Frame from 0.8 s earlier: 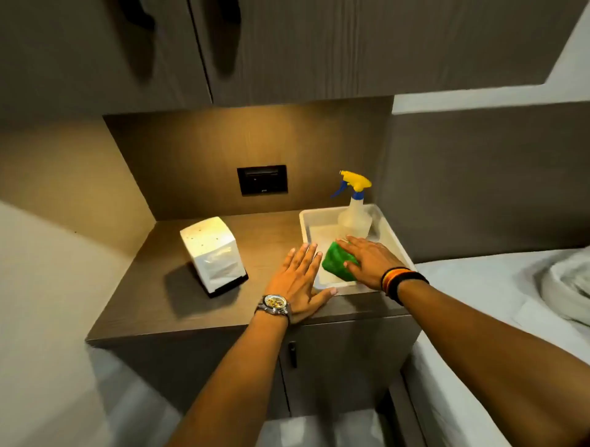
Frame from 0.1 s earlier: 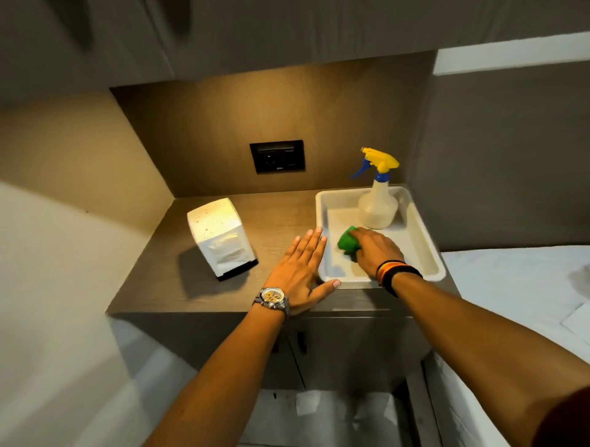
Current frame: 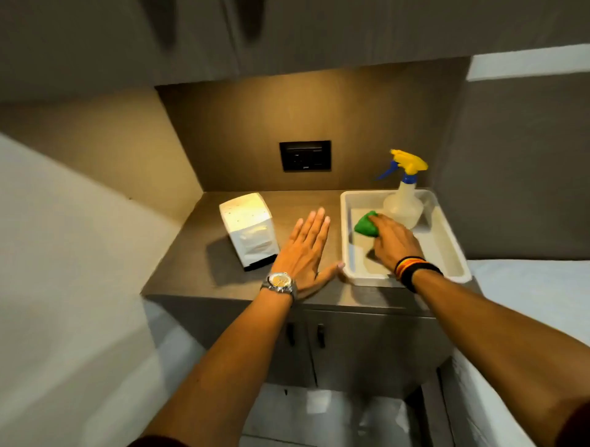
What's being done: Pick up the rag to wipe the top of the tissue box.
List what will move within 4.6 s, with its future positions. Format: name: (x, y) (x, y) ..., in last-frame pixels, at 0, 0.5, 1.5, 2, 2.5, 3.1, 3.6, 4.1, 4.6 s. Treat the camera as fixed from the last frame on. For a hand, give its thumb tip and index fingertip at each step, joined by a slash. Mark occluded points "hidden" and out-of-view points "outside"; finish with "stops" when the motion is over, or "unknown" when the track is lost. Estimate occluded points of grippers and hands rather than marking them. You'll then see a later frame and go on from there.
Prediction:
green rag: (368, 225) (241, 186) (233, 216) (243, 213) (249, 210) (247, 207) (244, 211) (243, 212) (234, 212)
left hand: (342, 260)/(325, 218) (236, 247)/(193, 206) (260, 239)/(214, 212) (270, 235)/(222, 213) (267, 237)/(218, 216) (268, 238)/(218, 216) (270, 234)/(219, 213) stops
right hand: (378, 243)/(373, 217) (264, 202)/(242, 178) (239, 235)/(231, 211) (250, 225)/(241, 205) (261, 219)/(246, 204) (259, 212)/(241, 204) (256, 219)/(239, 209) (251, 223)/(236, 215) (241, 224)/(224, 217)

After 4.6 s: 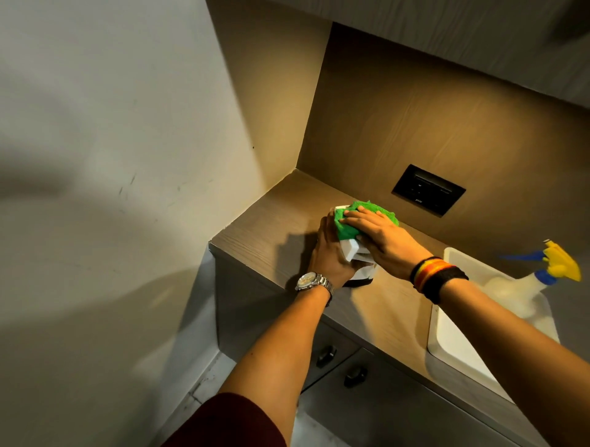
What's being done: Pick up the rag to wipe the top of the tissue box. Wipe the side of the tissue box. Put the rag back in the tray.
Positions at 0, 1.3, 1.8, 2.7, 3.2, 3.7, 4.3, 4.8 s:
green rag: (360, 219) (395, 278) (384, 268) (388, 244) (384, 250) (384, 254) (416, 284) (491, 317)
left hand: (372, 259)/(333, 211) (360, 275)/(380, 214) (354, 275)/(388, 218) (354, 274)/(383, 220) (353, 275)/(381, 219) (354, 276)/(382, 219) (355, 279)/(386, 218) (451, 375)/(471, 295)
right hand: (361, 235)/(345, 217) (392, 279)/(406, 261) (369, 288)/(400, 260) (385, 271)/(400, 236) (380, 278)/(394, 243) (382, 278)/(391, 244) (420, 301)/(428, 261) (494, 342)/(494, 305)

